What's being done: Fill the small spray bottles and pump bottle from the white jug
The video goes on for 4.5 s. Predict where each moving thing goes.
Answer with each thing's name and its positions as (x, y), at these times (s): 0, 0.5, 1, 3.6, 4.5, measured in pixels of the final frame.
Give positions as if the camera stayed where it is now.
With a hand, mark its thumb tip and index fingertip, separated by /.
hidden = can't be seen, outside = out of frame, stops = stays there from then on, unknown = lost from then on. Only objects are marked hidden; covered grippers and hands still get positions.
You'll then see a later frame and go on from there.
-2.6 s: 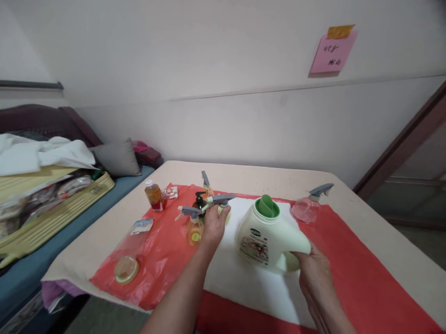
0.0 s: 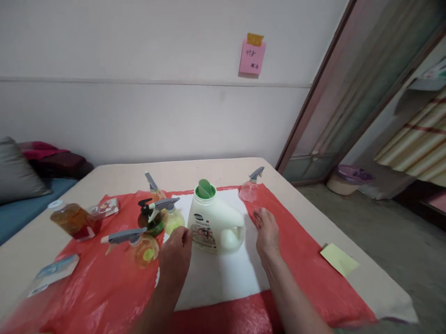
clear pink spray bottle: (249, 191) (249, 191) hidden (197, 275) (225, 254)
gray trigger spray head with tube: (256, 173) (256, 173) hidden (127, 253) (46, 265)
left hand: (187, 230)/(187, 239) (193, 232)/(195, 238) (193, 233)/(196, 238) (164, 237)/(171, 243) (53, 243)/(92, 238)
right hand: (262, 209)/(257, 209) (249, 199)/(261, 196) unknown

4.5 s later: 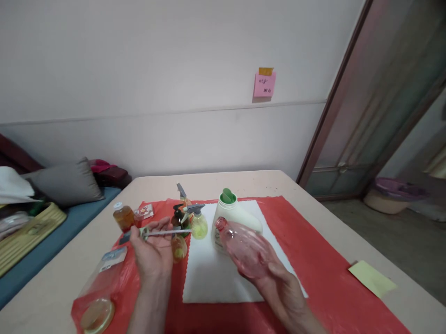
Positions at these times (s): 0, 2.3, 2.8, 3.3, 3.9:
clear pink spray bottle: (247, 250) (232, 178) (245, 181) (255, 224) (250, 252)
gray trigger spray head with tube: (139, 234) (157, 230) hidden hidden (163, 228)
left hand: (134, 225)/(154, 225) (161, 220)/(175, 224) unknown
right hand: (270, 255)/(258, 230) (227, 172)/(233, 157) (243, 176)/(254, 161) (279, 230)/(266, 218) (267, 257)/(260, 235)

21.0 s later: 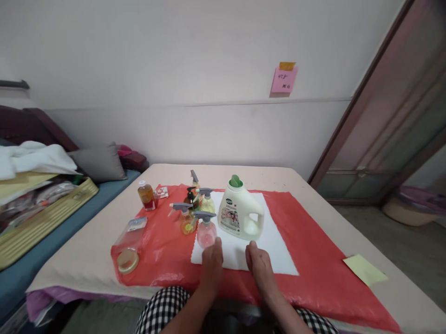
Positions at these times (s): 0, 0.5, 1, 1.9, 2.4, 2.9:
clear pink spray bottle: (206, 234) (206, 234) (206, 234) (225, 254) (242, 271) (237, 262)
gray trigger spray head with tube: (205, 215) (205, 215) (205, 215) (228, 231) (245, 242) (248, 226)
right hand: (249, 240)/(251, 264) (255, 233)/(257, 258) (253, 236)/(253, 260) (237, 242)/(236, 254) (240, 253)/(236, 252) (239, 239)/(238, 235)

